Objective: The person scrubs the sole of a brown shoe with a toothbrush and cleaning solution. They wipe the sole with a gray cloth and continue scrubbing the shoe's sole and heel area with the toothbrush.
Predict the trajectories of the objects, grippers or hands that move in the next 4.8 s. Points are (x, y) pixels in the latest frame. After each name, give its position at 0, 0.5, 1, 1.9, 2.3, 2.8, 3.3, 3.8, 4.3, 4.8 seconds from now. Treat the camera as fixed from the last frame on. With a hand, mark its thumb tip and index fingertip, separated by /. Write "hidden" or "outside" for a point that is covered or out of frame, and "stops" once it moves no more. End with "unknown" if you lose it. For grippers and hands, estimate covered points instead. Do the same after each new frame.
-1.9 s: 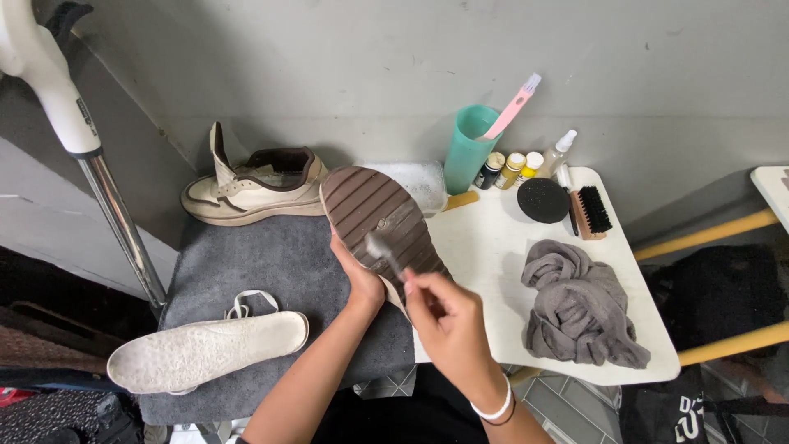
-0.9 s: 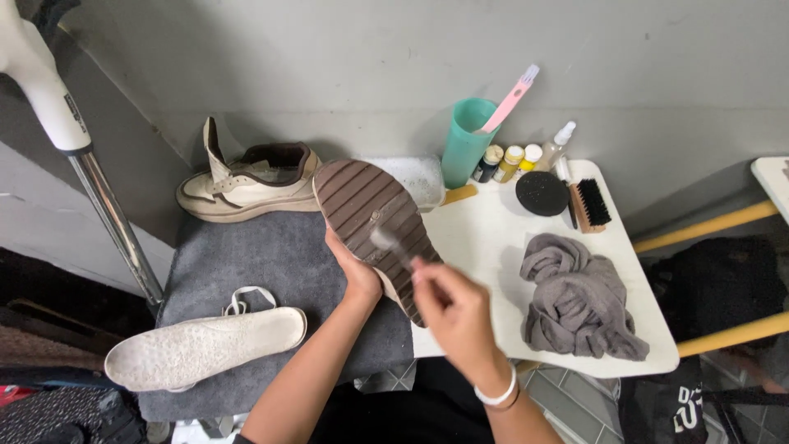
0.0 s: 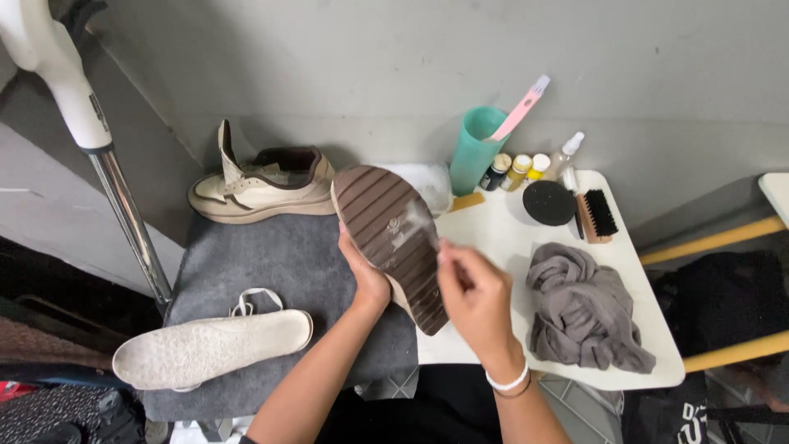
beige sneaker with brown ridged sole: (393, 242) (395, 241) (408, 241) (431, 226) (425, 246) (414, 228) (413, 229) (423, 229) (411, 240) (417, 244)
clear toothbrush: (433, 237) (459, 217) (456, 244) stops
gray cloth: (584, 312) (584, 312) (612, 325) (509, 348) (502, 377) (531, 322) (531, 304) (544, 288) (539, 287) (546, 286)
left hand: (338, 224)/(354, 201) (338, 229)/(345, 201) (347, 219)/(385, 197) (386, 234)/(393, 244) (373, 233)/(416, 229) (399, 241)/(412, 259) (393, 241)/(414, 242) (386, 233)/(428, 236) (375, 246)/(403, 228) (376, 244)/(402, 224)
right hand: (446, 258)/(440, 256) (466, 227)/(464, 223) (536, 258)/(557, 249) (384, 310)/(399, 309) (510, 328)/(505, 304) (439, 291)/(422, 263) (425, 296)/(412, 282) (457, 271)/(440, 253) (465, 248)/(458, 235) (475, 239)/(475, 221)

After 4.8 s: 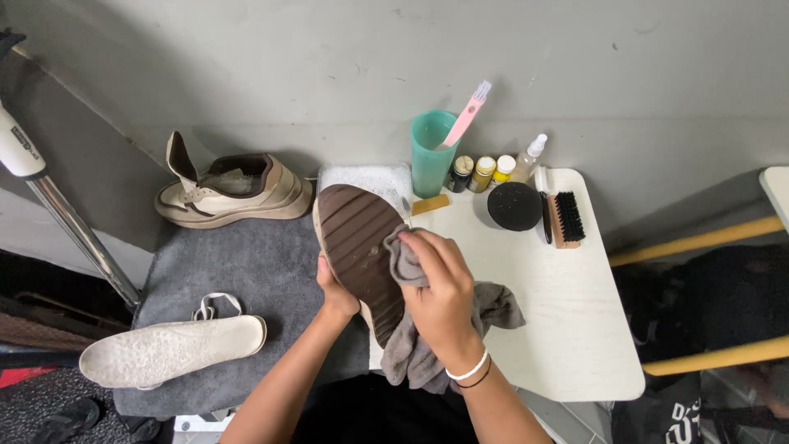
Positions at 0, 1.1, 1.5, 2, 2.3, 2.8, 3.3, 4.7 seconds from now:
beige sneaker with brown ridged sole: (365, 254) (375, 256) (348, 250) (325, 260) (321, 256) (328, 261) (323, 270) (319, 301)
clear toothbrush: (408, 215) (408, 215) (408, 215) (408, 215) (408, 215) (408, 215) (408, 215) (401, 190)
gray cloth: (441, 318) (495, 328) (517, 321) (558, 313) stops
left hand: (320, 256)/(351, 233) (316, 241)/(355, 223) (291, 239)/(316, 226) (257, 249)/(288, 234) (252, 245)/(284, 228) (261, 246)/(293, 228) (259, 253)/(294, 248) (246, 290)/(332, 233)
right hand: (400, 259)/(395, 243) (515, 281)/(518, 256) (422, 337)/(428, 293) (457, 331)/(464, 312) (433, 410)/(444, 414) (472, 400)/(487, 420) (436, 300)/(439, 278) (412, 205)/(404, 195)

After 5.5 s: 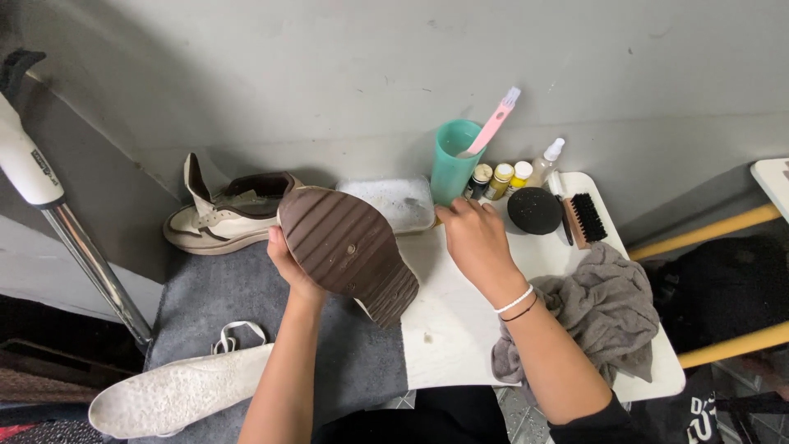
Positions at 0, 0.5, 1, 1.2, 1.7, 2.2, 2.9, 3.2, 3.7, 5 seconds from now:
clear toothbrush: (438, 220) (424, 211) (417, 190) (378, 200) (375, 206) (354, 226) (356, 215) (352, 228) (345, 237) (358, 209)
left hand: (273, 234)/(307, 199) (276, 221)/(318, 184) (276, 224)/(321, 190) (282, 227)/(317, 197) (297, 248)/(336, 228) (294, 246)/(337, 231) (296, 247)/(334, 226) (293, 247)/(331, 218) (294, 247)/(333, 220) (291, 244)/(333, 210)
right hand: (454, 219)/(438, 215) (444, 221)/(432, 218) (433, 199)/(419, 189) (402, 206)/(380, 196) (405, 222)/(383, 212) (384, 230)/(358, 222) (381, 234)/(363, 215) (378, 241)/(359, 224) (376, 241)/(361, 233) (385, 223)/(365, 218)

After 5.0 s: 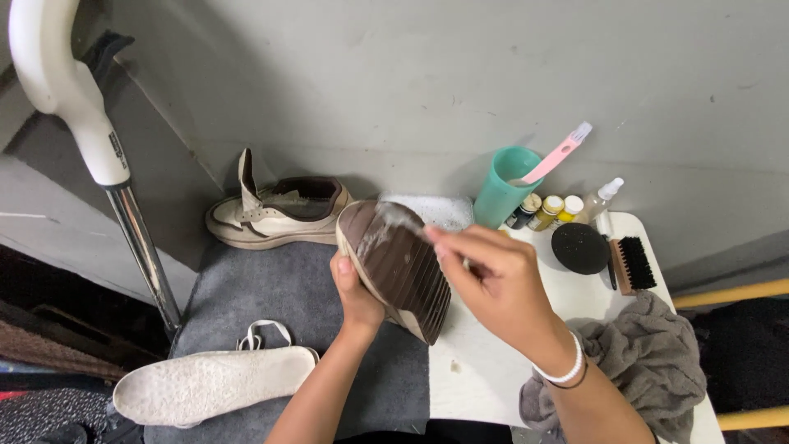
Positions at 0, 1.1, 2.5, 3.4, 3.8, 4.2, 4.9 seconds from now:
clear toothbrush: (420, 229) (408, 261) (428, 220) (405, 258) (421, 234) (421, 228) (426, 237)
right hand: (447, 248)/(428, 240) (435, 266)/(417, 260) (446, 246)/(429, 234) (434, 263)/(416, 261) (442, 250)/(426, 243) (439, 251)/(423, 246) (449, 257)/(431, 245)

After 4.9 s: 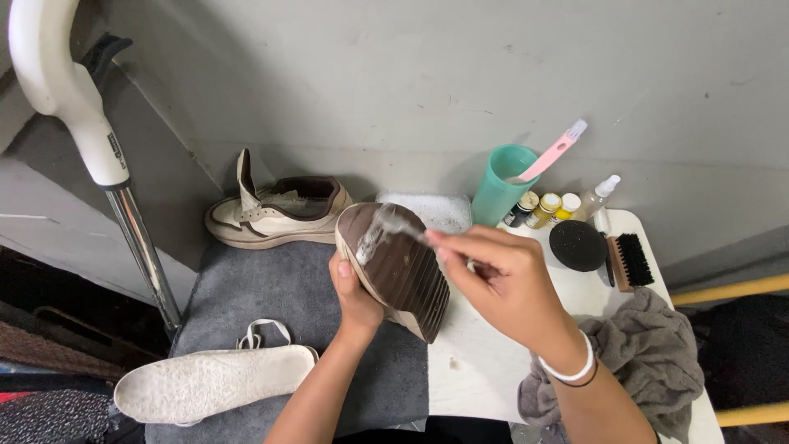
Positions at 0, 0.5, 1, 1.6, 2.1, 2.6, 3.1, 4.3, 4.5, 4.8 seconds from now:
beige sneaker with brown ridged sole: (392, 266) (399, 277) (407, 286) (409, 292) (412, 289) (409, 289) (409, 289) (400, 279) stops
clear toothbrush: (422, 236) (422, 265) (439, 264) (443, 282) (441, 278) (442, 269) (453, 249) (445, 247) (447, 244) (433, 264)
left hand: (340, 261)/(378, 224) (351, 273)/(388, 227) (369, 304)/(401, 247) (376, 314)/(404, 266) (379, 313)/(405, 260) (378, 311)/(405, 261) (375, 314)/(402, 266) (358, 288)/(386, 232) stops
right hand: (444, 255)/(426, 244) (451, 273)/(428, 260) (475, 281)/(456, 259) (478, 290)/(457, 269) (472, 298)/(452, 275) (478, 282)/(460, 261) (477, 285)/(460, 263) (469, 268)/(452, 252) (469, 264)/(452, 248) (461, 277)/(442, 263)

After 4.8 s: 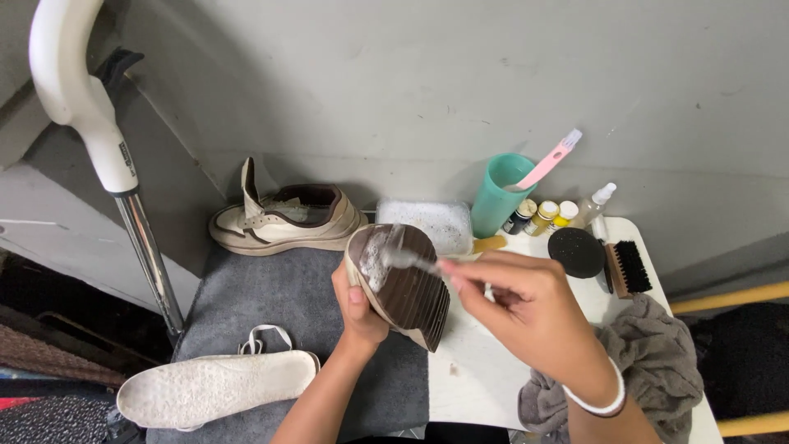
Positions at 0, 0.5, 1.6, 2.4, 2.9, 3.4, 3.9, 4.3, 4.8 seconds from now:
clear toothbrush: (430, 266) (418, 288) (431, 262) (422, 280) (420, 286) (424, 282) (428, 261) (427, 274) (435, 257)
right hand: (457, 279)/(439, 265) (446, 294)/(425, 278) (455, 279)/(436, 262) (455, 290)/(436, 271) (450, 295)/(431, 274) (451, 287)/(431, 268) (452, 281)/(434, 261) (452, 279)/(434, 262) (463, 278)/(444, 260)

